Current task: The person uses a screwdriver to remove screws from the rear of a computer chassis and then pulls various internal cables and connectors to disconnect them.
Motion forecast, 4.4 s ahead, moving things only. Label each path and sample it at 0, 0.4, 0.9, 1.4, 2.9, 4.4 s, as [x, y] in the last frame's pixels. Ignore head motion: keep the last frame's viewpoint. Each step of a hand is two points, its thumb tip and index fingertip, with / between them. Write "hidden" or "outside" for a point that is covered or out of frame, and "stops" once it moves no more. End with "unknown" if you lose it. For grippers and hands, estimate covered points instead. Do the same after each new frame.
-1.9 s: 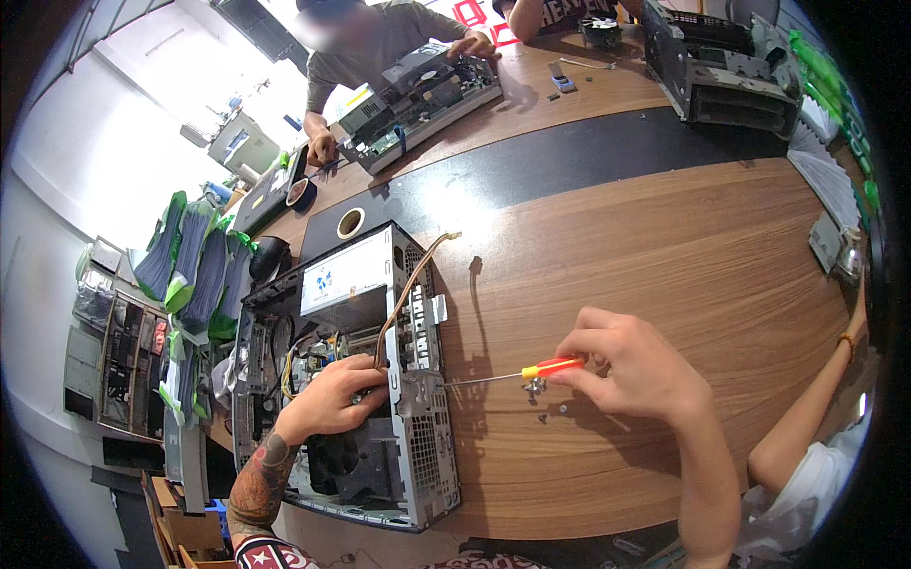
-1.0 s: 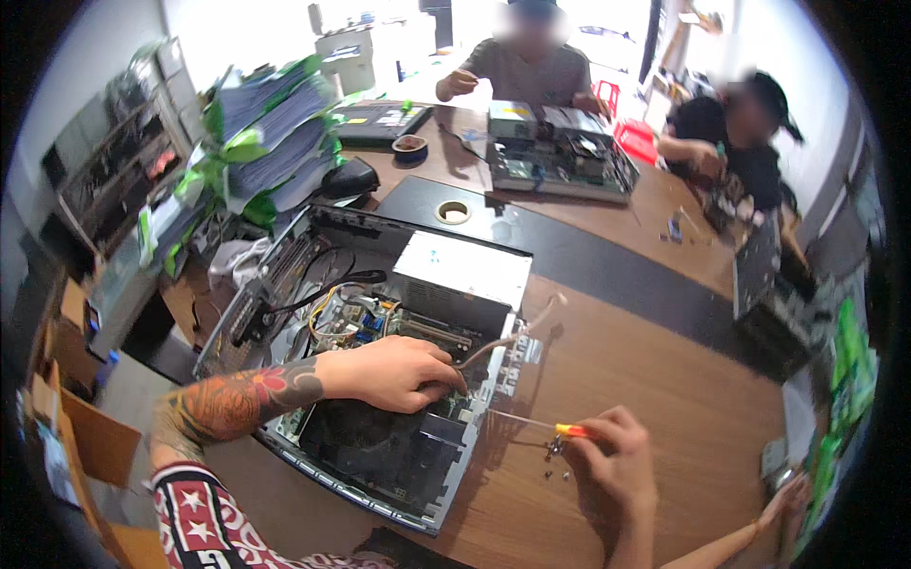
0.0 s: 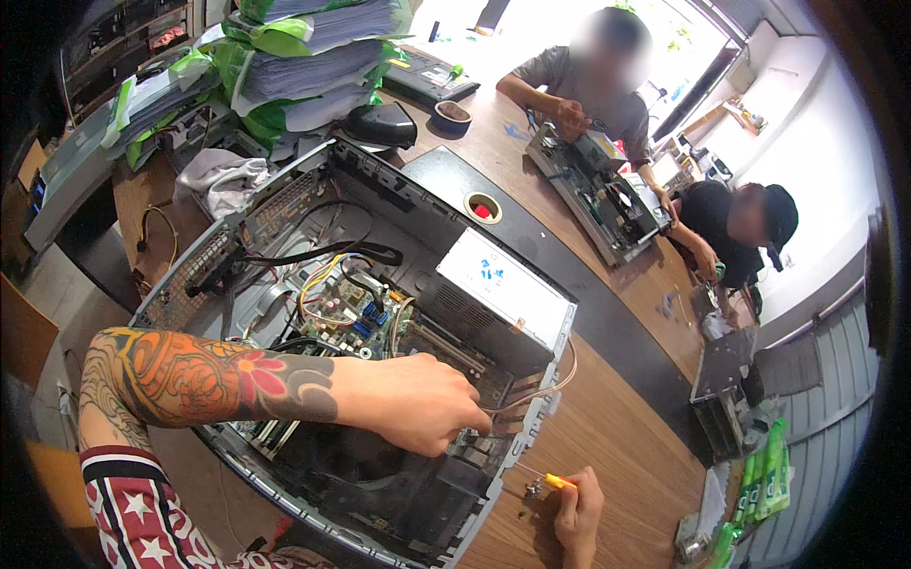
right hand: [559, 483]/[562, 485] [560, 483]/[568, 479] [562, 481]/[561, 492] [553, 486]/[560, 483] [537, 483]/[546, 476] [540, 483]/[554, 473]

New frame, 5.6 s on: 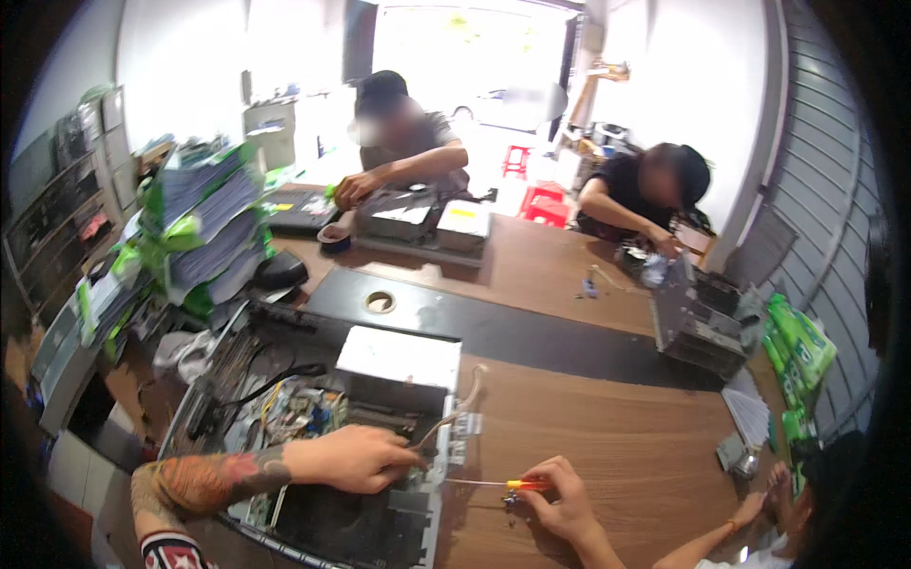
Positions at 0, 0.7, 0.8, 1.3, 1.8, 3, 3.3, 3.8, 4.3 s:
left hand: [398, 474]/[423, 466] [410, 472]/[426, 466] [410, 472]/[427, 466] [411, 472]/[427, 465] [411, 473]/[424, 467] [329, 396]/[332, 388] [323, 394]/[330, 390] [304, 389]/[318, 376] [295, 379]/[305, 368]
right hand: [523, 488]/[529, 480] [533, 481]/[534, 480] [535, 481]/[537, 478] [535, 482]/[531, 480] [536, 483]/[536, 475] [529, 494]/[531, 482] [524, 495]/[528, 482] [500, 497]/[503, 483] [491, 491]/[496, 479]

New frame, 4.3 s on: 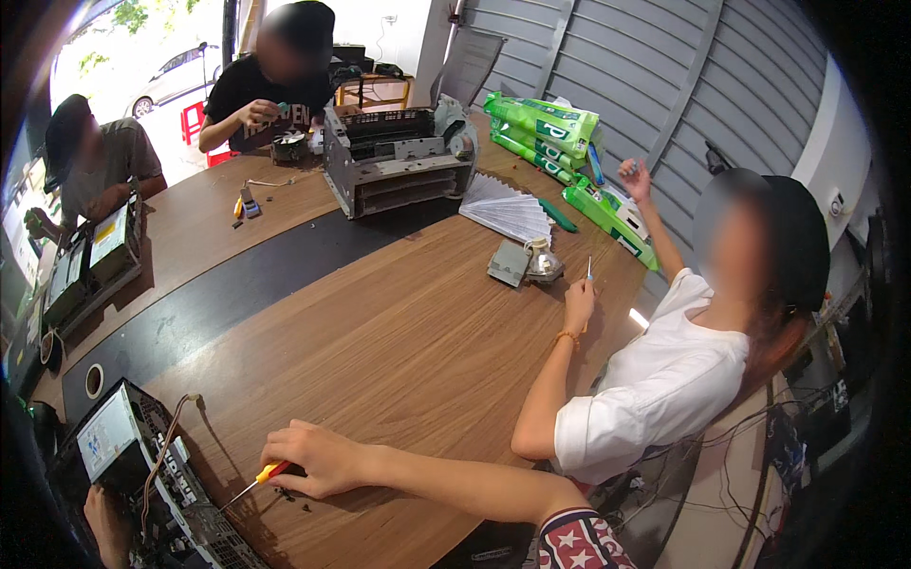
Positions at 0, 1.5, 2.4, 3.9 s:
yellow and red screwdriver: [262, 478] [262, 477] [261, 474] [314, 457]
left hand: [117, 507]/[112, 491] [121, 506]/[115, 493] [118, 500]/[113, 493] [575, 283]/[579, 301]
right hand: [276, 482]/[272, 468] [279, 481]/[270, 465] [273, 477]/[261, 453] [659, 337]/[665, 334]

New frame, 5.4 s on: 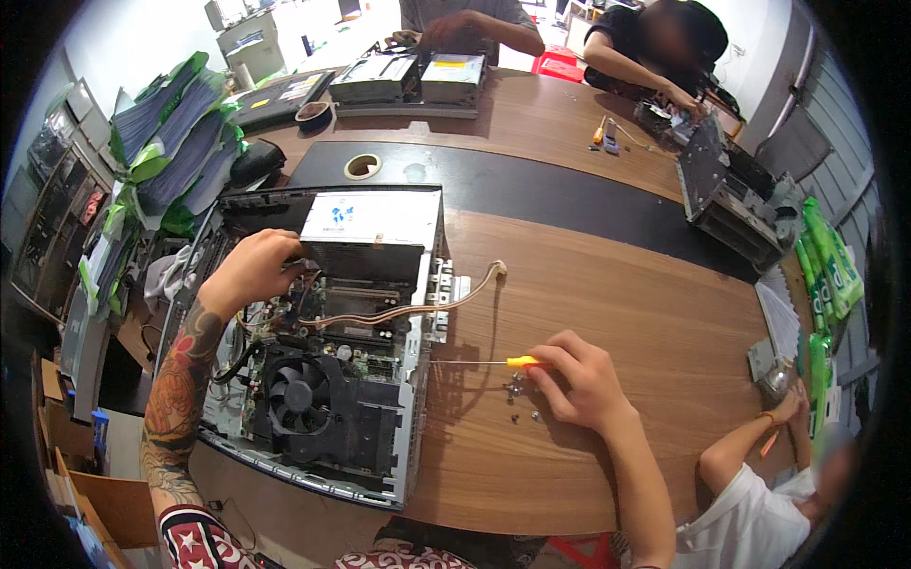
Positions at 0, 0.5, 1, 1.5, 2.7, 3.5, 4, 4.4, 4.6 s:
yellow and red screwdriver: [511, 363] [511, 359] [511, 367] [505, 366] [515, 388] [515, 388] [519, 383] [522, 383] [542, 365]
left hand: [300, 276]/[305, 264] [296, 270]/[306, 252] [284, 266]/[296, 249] [297, 269]/[299, 256] [315, 308]/[302, 293] [316, 304]/[309, 289] [309, 300]/[315, 287] stops
right hand: [532, 373]/[537, 356] [525, 376]/[531, 354] [520, 374]/[535, 356] [511, 373]/[533, 369] [544, 395]/[557, 384] [542, 396]/[556, 386] [553, 390]/[561, 380] [564, 388]/[566, 376] [575, 377]/[577, 366]

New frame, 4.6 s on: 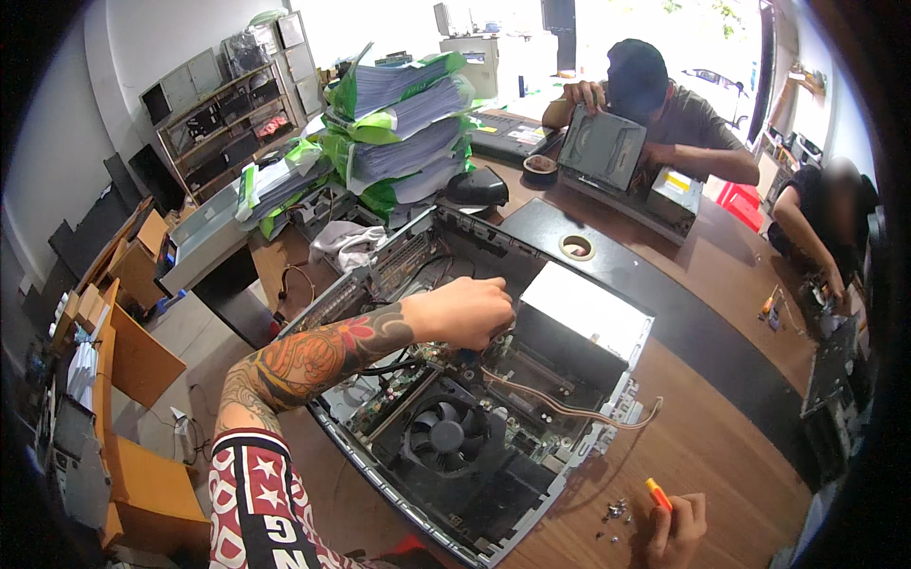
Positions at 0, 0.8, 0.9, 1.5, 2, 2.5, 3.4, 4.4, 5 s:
yellow and red screwdriver: [652, 486] [680, 487] [670, 486] [648, 489] [657, 493] [656, 496] [614, 474] [610, 470] [614, 455]
left hand: [480, 332]/[496, 327] [493, 335]/[494, 324] [495, 333]/[492, 321] [498, 327]/[500, 319] [498, 327]/[492, 319] [501, 328]/[494, 319] [470, 301]/[496, 285] [497, 306]/[518, 294] [517, 300]/[532, 290]
right hand: [664, 508]/[670, 500] [684, 514]/[699, 505] [678, 520]/[696, 511] [652, 518]/[668, 510] [652, 518]/[662, 507] [652, 518]/[663, 505] [623, 509]/[644, 491] [612, 501]/[628, 495] [611, 481]/[627, 481]

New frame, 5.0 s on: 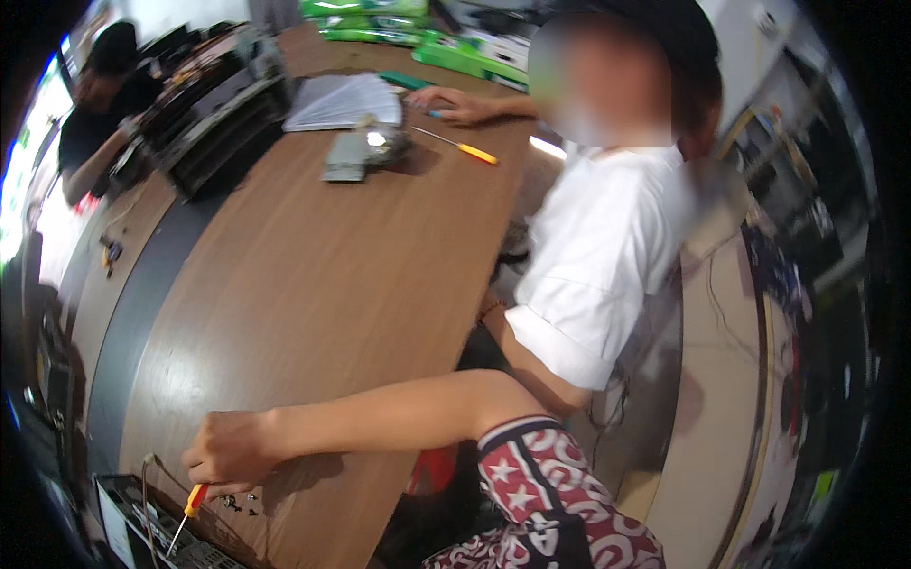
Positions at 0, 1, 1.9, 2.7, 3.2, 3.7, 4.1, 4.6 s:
yellow and red screwdriver: [191, 509] [154, 464] [202, 424] [269, 479] [257, 497] [228, 459] [140, 522] hidden
left hand: [154, 547]/[143, 533] [140, 552]/[135, 545] outside outside outside outside stops
right hand: [217, 497]/[217, 473] [167, 461]/[163, 442] [223, 418]/[209, 412] [272, 486]/[264, 455] [259, 501]/[245, 479] [226, 464]/[220, 433] [110, 525]/[101, 482] unknown

